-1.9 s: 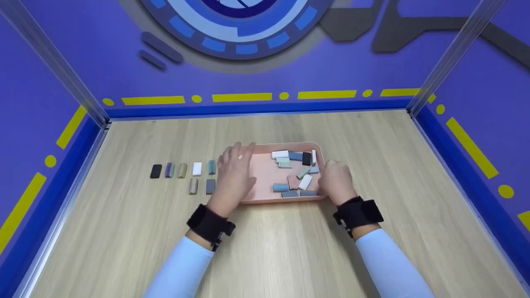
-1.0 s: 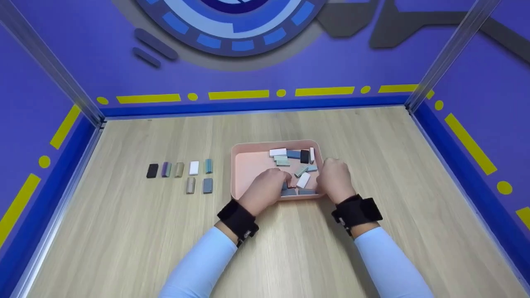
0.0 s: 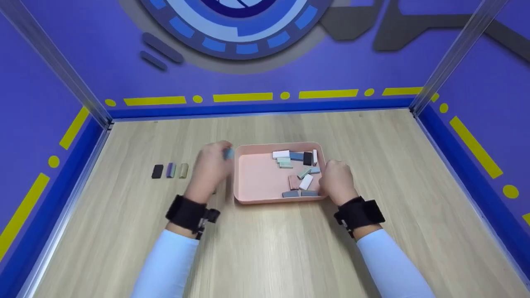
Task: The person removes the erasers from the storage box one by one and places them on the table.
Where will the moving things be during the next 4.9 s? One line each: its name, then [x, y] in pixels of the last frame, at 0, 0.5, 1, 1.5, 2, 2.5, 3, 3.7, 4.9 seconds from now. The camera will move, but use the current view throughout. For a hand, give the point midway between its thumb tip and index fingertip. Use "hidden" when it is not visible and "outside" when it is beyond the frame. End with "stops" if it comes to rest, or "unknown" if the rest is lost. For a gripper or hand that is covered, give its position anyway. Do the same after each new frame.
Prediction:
light blue eraser: [229, 154] [184, 169] [182, 180] [181, 183] stops
pale green eraser: [286, 166] [286, 166] [286, 166] [286, 166] [286, 166] [286, 165] [286, 165] hidden [184, 155]
left hand: [233, 155] [187, 171] [183, 185] [188, 174] [259, 147] [295, 164] [294, 174] [278, 183] [193, 155]

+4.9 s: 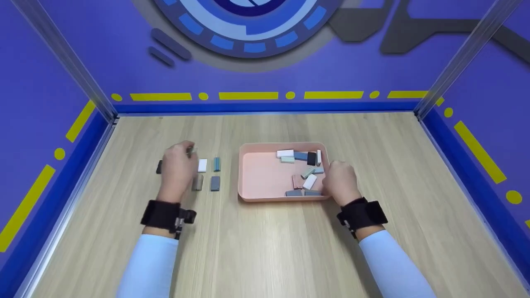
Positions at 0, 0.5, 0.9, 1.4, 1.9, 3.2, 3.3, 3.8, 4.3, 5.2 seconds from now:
pale green eraser: [190, 151] [173, 173] [173, 176] [172, 179] stops
pale green eraser: [287, 159] [287, 159] [287, 159] [287, 159] [287, 159] hidden hidden hidden hidden [280, 172]
left hand: [198, 151] [176, 176] [178, 182] [201, 157] [291, 156] [297, 172] [297, 173] [296, 170] [293, 170] [283, 175]

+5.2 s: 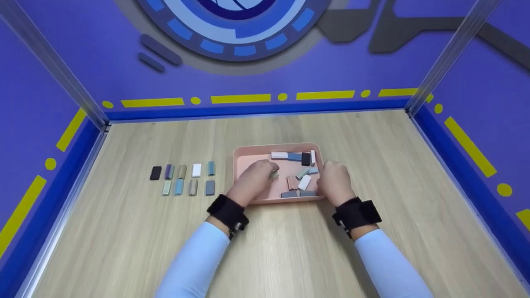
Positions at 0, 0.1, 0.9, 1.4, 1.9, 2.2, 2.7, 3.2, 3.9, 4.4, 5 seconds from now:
pale green eraser: [274, 174] [265, 167] [156, 171] [155, 184] [153, 187] stops
pink eraser: [292, 182] [292, 182] [292, 182] [292, 182] [292, 182] [292, 182] [292, 182] [292, 182] hidden hidden [283, 175]
left hand: [277, 177] [271, 170] [160, 174] [156, 189] [163, 177] [191, 162] [234, 167] [236, 179] stops
right hand: [327, 178] [327, 178] [326, 179] [326, 179] [327, 178] [327, 178] [327, 178] [326, 180] [290, 183] [292, 182] [288, 179]

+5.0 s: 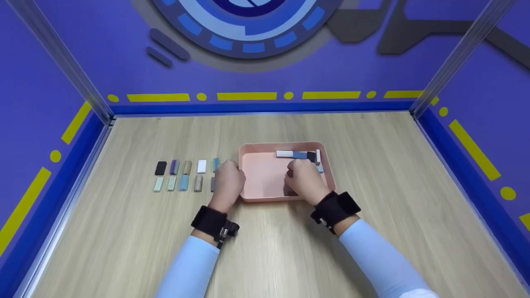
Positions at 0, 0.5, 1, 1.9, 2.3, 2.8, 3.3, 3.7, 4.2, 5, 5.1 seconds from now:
pink eraser: [290, 173] [341, 149] [346, 156] [347, 160] stops
pale green eraser: [307, 172] [307, 172] [307, 172] [307, 172] [301, 172] [314, 162] [327, 150] [361, 152] [361, 157] stops
right hand: [294, 177] [340, 152] [347, 160] [315, 155] [306, 173] [306, 175] [329, 153] [364, 153] [368, 164] [318, 170] [313, 175]

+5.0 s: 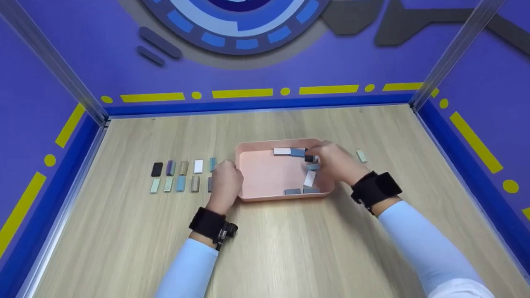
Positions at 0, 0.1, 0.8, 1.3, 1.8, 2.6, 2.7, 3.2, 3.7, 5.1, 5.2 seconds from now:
white eraser: [310, 178] [310, 178] [300, 180] [302, 163] [356, 137] [374, 151] stops
blue-gray eraser: [292, 191] [292, 191] [292, 191] [292, 191] [292, 191] [292, 191] [292, 191] [292, 191] [292, 191] [335, 140] [353, 135]
right hand: [316, 167] [311, 173] [304, 184] [307, 163] [358, 140] [377, 153] [376, 152] [316, 155] [289, 186] [332, 145] [350, 138]

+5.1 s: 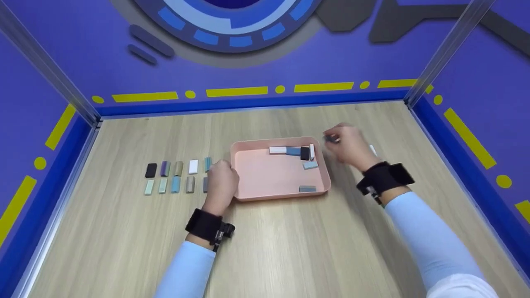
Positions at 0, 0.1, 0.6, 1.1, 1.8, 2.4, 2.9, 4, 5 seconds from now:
blue-gray eraser: [330, 138] [348, 133] [385, 145] [382, 147] [384, 152] stops
gray eraser: [307, 189] [307, 189] [307, 189] [307, 189] [307, 189] [302, 185] [305, 176] [399, 145] [397, 152]
right hand: [328, 143] [345, 136] [383, 147] [381, 145] [300, 182] [302, 190] [306, 179] [400, 146] [329, 133]

